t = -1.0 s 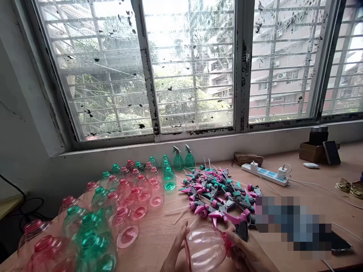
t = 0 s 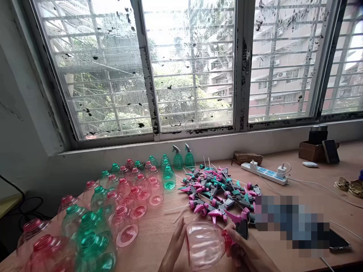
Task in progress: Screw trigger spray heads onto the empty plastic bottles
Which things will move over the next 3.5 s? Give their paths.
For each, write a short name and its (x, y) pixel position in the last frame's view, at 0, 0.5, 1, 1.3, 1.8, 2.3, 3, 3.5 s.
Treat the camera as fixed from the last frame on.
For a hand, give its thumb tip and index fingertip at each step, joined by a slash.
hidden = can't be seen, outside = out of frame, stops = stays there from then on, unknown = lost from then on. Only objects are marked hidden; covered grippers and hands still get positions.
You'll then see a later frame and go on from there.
pink translucent bottle: (205, 244) (201, 236) (202, 239) (202, 234) (203, 237) (203, 246) (197, 249) (197, 253)
pink and grey spray head: (240, 228) (241, 237) (241, 233) (241, 235) (242, 233) (239, 232) (237, 248) (231, 236)
left hand: (193, 268)/(186, 228) (187, 256)/(182, 224) (182, 255)/(187, 236) (185, 252)/(186, 233) (191, 265)/(187, 241) outside/(185, 255) (184, 271)/(179, 222) outside/(187, 235)
right hand: (227, 226)/(228, 240) (226, 243)/(222, 241) (226, 231)/(226, 248) (224, 235)/(222, 241) (225, 235)/(227, 243) (225, 231)/(228, 246) (222, 256)/(217, 241) (219, 243)/(224, 255)

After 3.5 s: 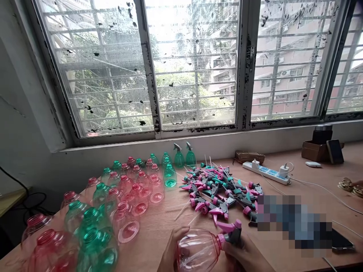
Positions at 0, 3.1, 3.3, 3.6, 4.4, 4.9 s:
pink translucent bottle: (198, 250) (200, 158) stops
pink and grey spray head: (233, 233) (200, 147) stops
green translucent bottle: (98, 250) (165, 242) (163, 246) (165, 244) (178, 240) (178, 240)
teal and grey spray head: hidden hidden hidden (221, 159) (209, 172) (197, 177)
left hand: outside/(188, 232) (172, 234)/(167, 219) (173, 238)/(163, 221) (175, 239)/(166, 222) (189, 253)/(172, 223) (189, 253)/(173, 223)

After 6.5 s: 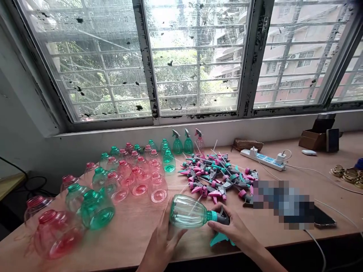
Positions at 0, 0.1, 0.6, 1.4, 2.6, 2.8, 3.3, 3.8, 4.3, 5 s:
green translucent bottle: (189, 212) (188, 213) (188, 215) (189, 217) (188, 218) (189, 219) (190, 222) stops
left hand: (184, 225)/(174, 198) (185, 226)/(171, 198) (183, 229)/(172, 199) (186, 234)/(174, 199) (186, 236)/(175, 200) (184, 234)/(172, 199) (186, 241)/(172, 200) (184, 239)/(171, 201) (186, 241)/(171, 200) (183, 243)/(174, 202)

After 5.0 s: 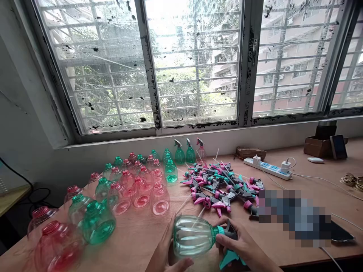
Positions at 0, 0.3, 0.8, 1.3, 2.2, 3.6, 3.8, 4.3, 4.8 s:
right hand: (215, 235)/(216, 231) (216, 232)/(216, 229) (218, 229)/(216, 226) (218, 231)/(215, 224) (217, 231)/(215, 226) stops

